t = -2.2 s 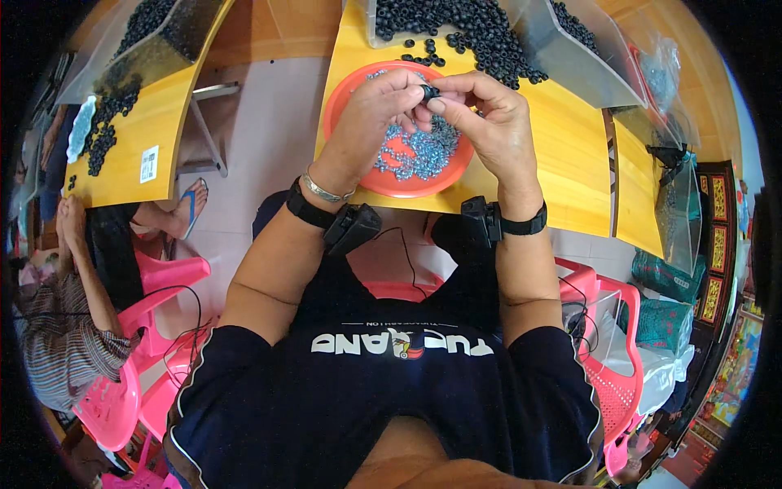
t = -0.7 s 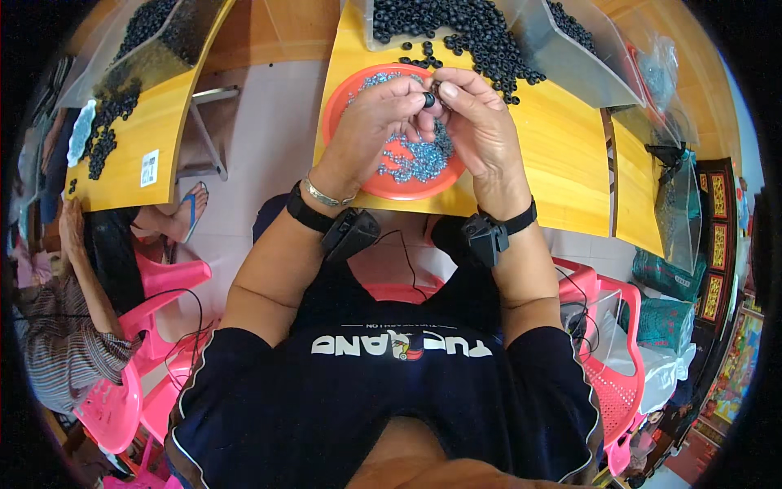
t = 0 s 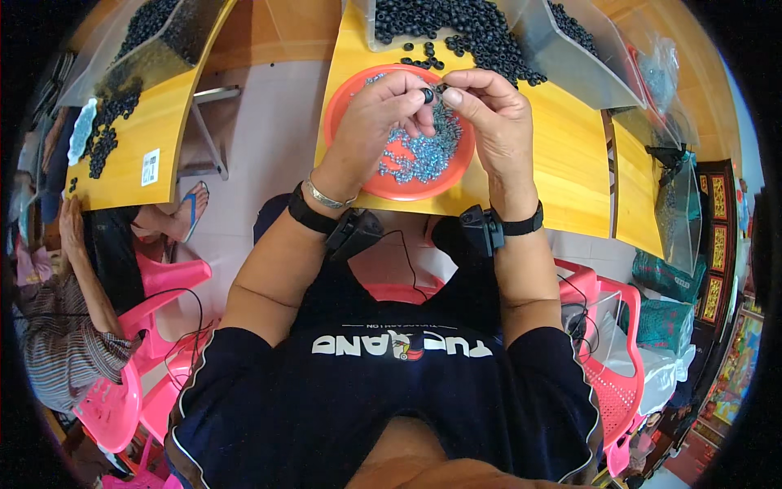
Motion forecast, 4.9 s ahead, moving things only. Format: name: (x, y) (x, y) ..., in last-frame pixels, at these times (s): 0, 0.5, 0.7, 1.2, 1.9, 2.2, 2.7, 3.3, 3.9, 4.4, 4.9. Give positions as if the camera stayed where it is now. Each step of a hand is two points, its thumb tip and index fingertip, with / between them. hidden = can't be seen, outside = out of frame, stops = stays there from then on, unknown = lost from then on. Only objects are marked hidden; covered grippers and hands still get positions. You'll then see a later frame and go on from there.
left hand: (417, 92)/(430, 105) (418, 96)/(431, 105) (414, 94)/(430, 104) (415, 94)/(431, 101) (417, 97)/(437, 99) (420, 96)/(432, 106) (420, 100)/(430, 108) (417, 97)/(431, 106) (409, 89)/(424, 101) (400, 80)/(416, 88) (397, 77)/(413, 88)
right hand: (448, 97)/(450, 78) (442, 104)/(441, 87) (431, 110)/(431, 84) (435, 111)/(435, 84) (436, 111)/(441, 79) (434, 108)/(439, 83) (433, 111)/(435, 90) (430, 114)/(436, 88) (568, 37)/(569, 30) (453, 122)/(454, 107) (431, 135)/(431, 127)

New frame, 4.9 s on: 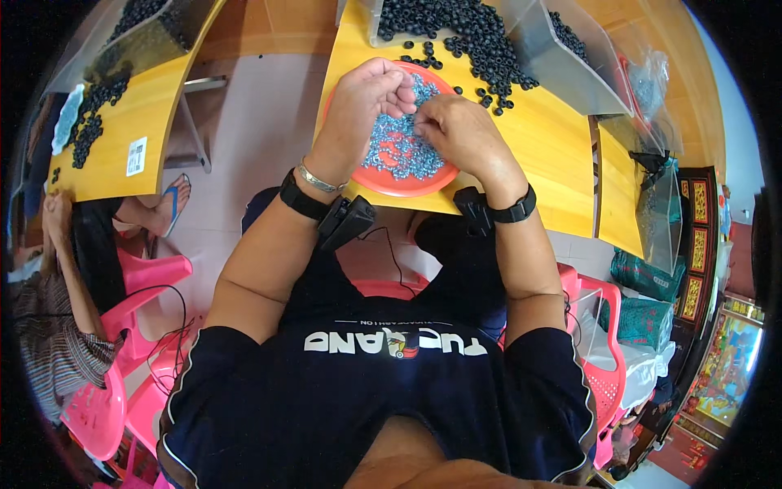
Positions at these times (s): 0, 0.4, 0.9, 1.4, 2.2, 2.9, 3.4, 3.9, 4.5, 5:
small black plastic wheel: (458, 89) (458, 89) (458, 89) (458, 89) (458, 89) hidden hidden (430, 109) (423, 97) (426, 96)
left hand: (396, 73)/(410, 85) (401, 74)/(414, 86) (422, 95)/(430, 108) (421, 98)/(427, 114) (416, 97)/(420, 114) (421, 123)/(415, 127) (420, 116)/(410, 122) (418, 96)/(430, 108) (411, 91)/(430, 107) (411, 88)/(428, 101)
right hand: (422, 132)/(423, 124) (443, 96)/(441, 84) (437, 106)/(435, 83) (435, 107)/(433, 97) (472, 87)/(468, 80) (462, 95)/(458, 89) (472, 101)/(472, 94) (440, 114)/(433, 93) (430, 110)/(432, 95) (432, 106)/(430, 89)

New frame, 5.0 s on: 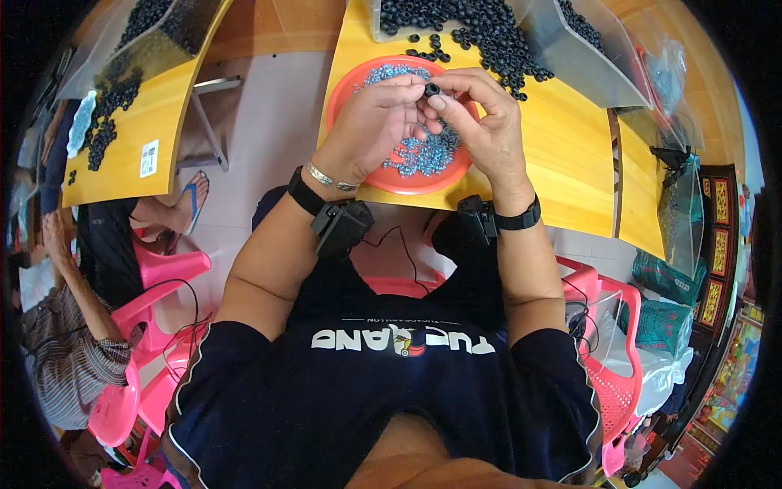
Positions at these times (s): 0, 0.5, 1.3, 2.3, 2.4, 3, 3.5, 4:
left hand: (415, 83)/(435, 95) (423, 89)/(435, 97) (424, 95)/(438, 96) (421, 91)/(447, 87) (421, 91)/(449, 88) (424, 89)/(453, 90) (420, 85)/(440, 95) (423, 89)/(449, 90)
right hand: (438, 101)/(436, 83) (439, 102)/(436, 84) (434, 107)/(433, 81) (437, 111)/(437, 91) (440, 110)/(440, 89) (440, 111)/(438, 86) (465, 98)/(466, 78) (440, 108)/(441, 87)

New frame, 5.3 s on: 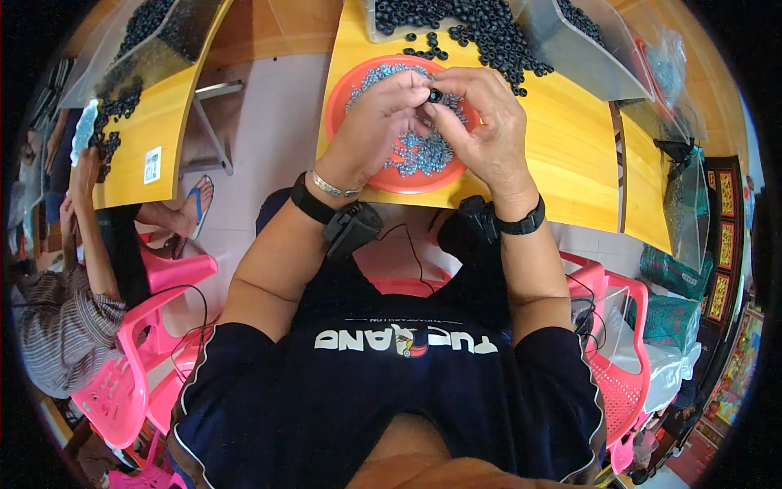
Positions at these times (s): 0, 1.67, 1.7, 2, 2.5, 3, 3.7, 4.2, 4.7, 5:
small black plastic wheel: (435, 95) (432, 94) (432, 94) (421, 84) (387, 67) (388, 66) (388, 70) (391, 65) (413, 78) (428, 99)
left hand: (417, 88)/(438, 92) (416, 85)/(448, 86) (417, 85)/(448, 86) (406, 82)/(433, 83) (376, 64)/(392, 77) (375, 58)/(388, 69) (381, 66)/(397, 79) (379, 63)/(398, 71) (402, 77)/(417, 83) (424, 95)/(428, 104)
right hand: (438, 105)/(440, 86) (438, 108)/(433, 85) (438, 107)/(433, 84) (446, 101)/(440, 79) (411, 145)/(409, 133) (417, 131)/(416, 125) (400, 150)/(398, 140) (441, 99)/(427, 84) (434, 104)/(427, 89) (438, 107)/(435, 91)

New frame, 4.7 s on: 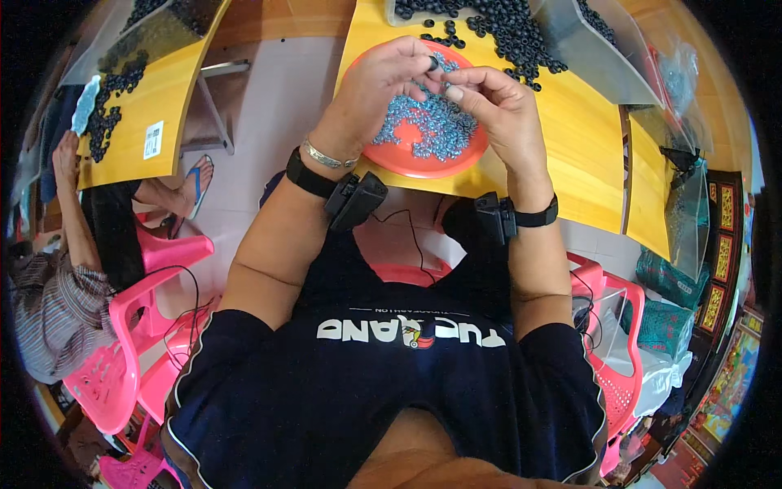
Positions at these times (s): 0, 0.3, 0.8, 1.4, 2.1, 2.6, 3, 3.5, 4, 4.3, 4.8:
small black plastic wheel: (433, 62) (447, 84) (451, 91) (439, 73) (462, 106) (446, 77) (450, 78) (455, 83) (442, 76) (443, 76) (449, 78)
small metal pin: (445, 83) (446, 82) (447, 81) (449, 79) (453, 79) (456, 79) (461, 74) (462, 78) hidden hidden hidden
left hand: (422, 60)/(436, 67) (444, 80)/(447, 89) (447, 81)/(451, 96) (425, 65)/(446, 79) (456, 113)/(452, 101) (433, 70)/(448, 82) (437, 71)/(457, 79) (447, 81)/(459, 86) (430, 64)/(450, 74) (432, 67)/(451, 77) (439, 70)/(459, 77)
right hand: (452, 90)/(446, 74) (455, 94)/(453, 77) (459, 87)/(452, 76) (458, 85)/(455, 76) (464, 86)/(458, 90) (463, 85)/(455, 76) (470, 80)/(465, 74) (473, 83)/(474, 76) (453, 90)/(449, 66) (453, 88)/(452, 66) (461, 93)/(461, 70)

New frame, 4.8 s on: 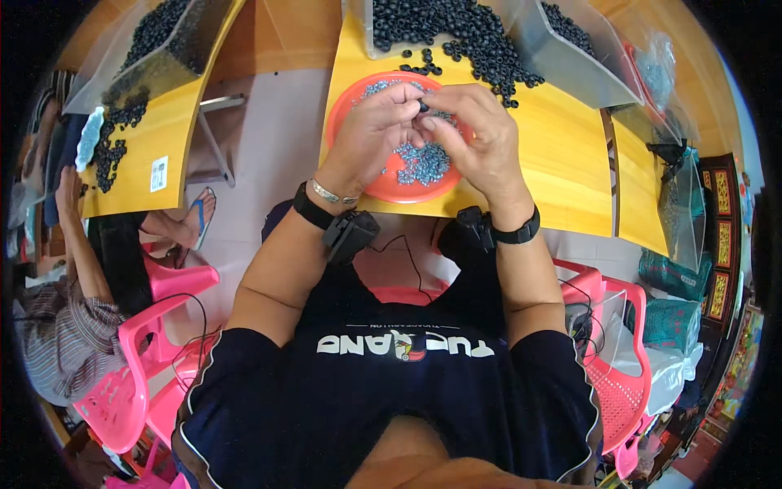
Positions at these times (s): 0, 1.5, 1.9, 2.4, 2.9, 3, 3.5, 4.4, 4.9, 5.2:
small black plastic wheel: (423, 106) (419, 105) (421, 105) (434, 119) (425, 115) (425, 114) (417, 104) stops
small black plastic wheel: hidden (484, 93) (484, 89) hidden hidden hidden (420, 114) (423, 111) (421, 114) (427, 109)
left hand: (413, 100)/(432, 104) (407, 99)/(421, 108) (410, 101)/(423, 105) (426, 115)/(438, 121) (419, 111)/(430, 116) (419, 110)/(430, 114) (406, 100)/(420, 103) stops
right hand: (435, 119)/(432, 98) (482, 99)/(491, 97) (482, 98)/(492, 96) (442, 132)/(444, 117) (441, 118)/(441, 112) (441, 116)/(443, 110) (431, 120)/(439, 107) stops

